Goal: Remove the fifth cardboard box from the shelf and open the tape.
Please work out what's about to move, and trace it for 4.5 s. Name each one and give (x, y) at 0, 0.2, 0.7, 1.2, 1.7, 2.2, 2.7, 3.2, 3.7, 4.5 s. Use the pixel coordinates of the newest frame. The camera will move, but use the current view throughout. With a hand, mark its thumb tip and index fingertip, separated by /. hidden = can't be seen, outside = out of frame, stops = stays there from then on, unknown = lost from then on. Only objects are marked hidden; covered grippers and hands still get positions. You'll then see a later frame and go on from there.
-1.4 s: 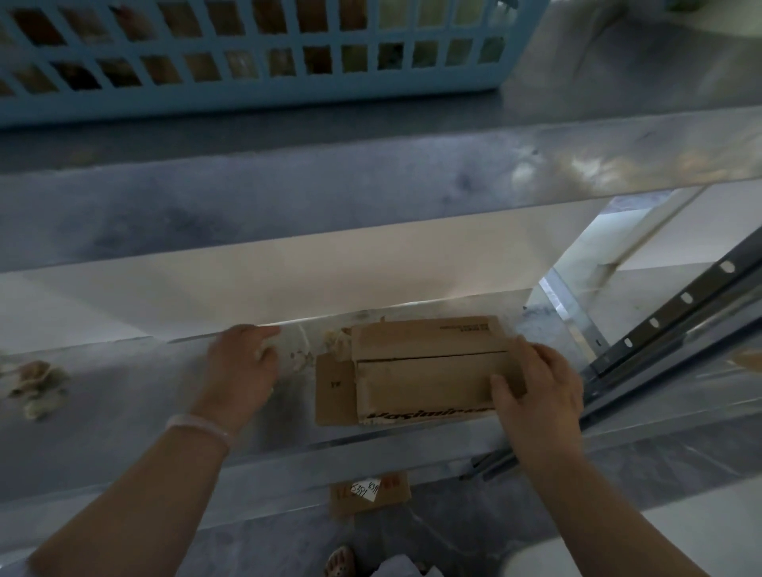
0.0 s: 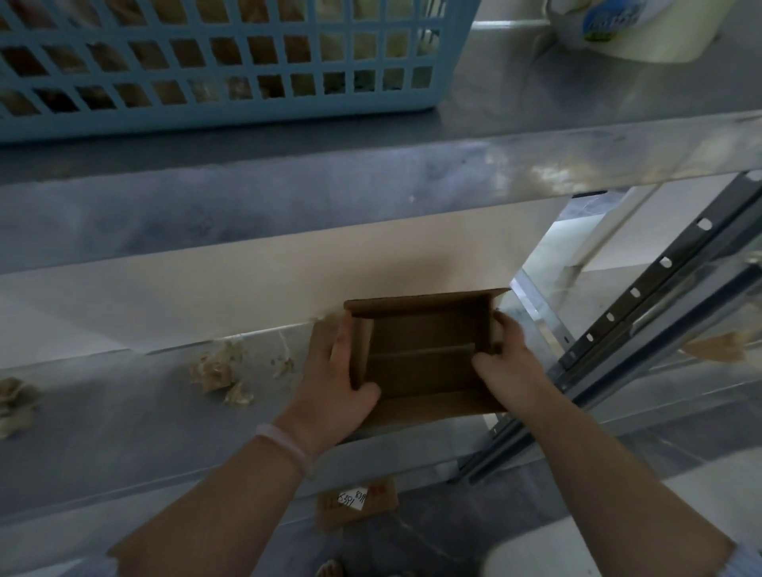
brown cardboard box with black lettering: (419, 360) (439, 357) (420, 402) (412, 402) (412, 397) (415, 413) (189, 485) outside outside outside
left hand: (375, 380)/(347, 305) (348, 406)/(368, 332) (354, 478)/(376, 426) (386, 428)/(377, 388) (373, 410)/(367, 371) (321, 430)/(298, 435) (25, 525)/(23, 529) outside outside outside
right hand: (467, 353)/(488, 311) (516, 352)/(500, 333) (490, 394)/(498, 388) (477, 382)/(483, 345) (474, 384)/(482, 351) (493, 414)/(518, 405) (308, 461)/(316, 475) outside outside outside

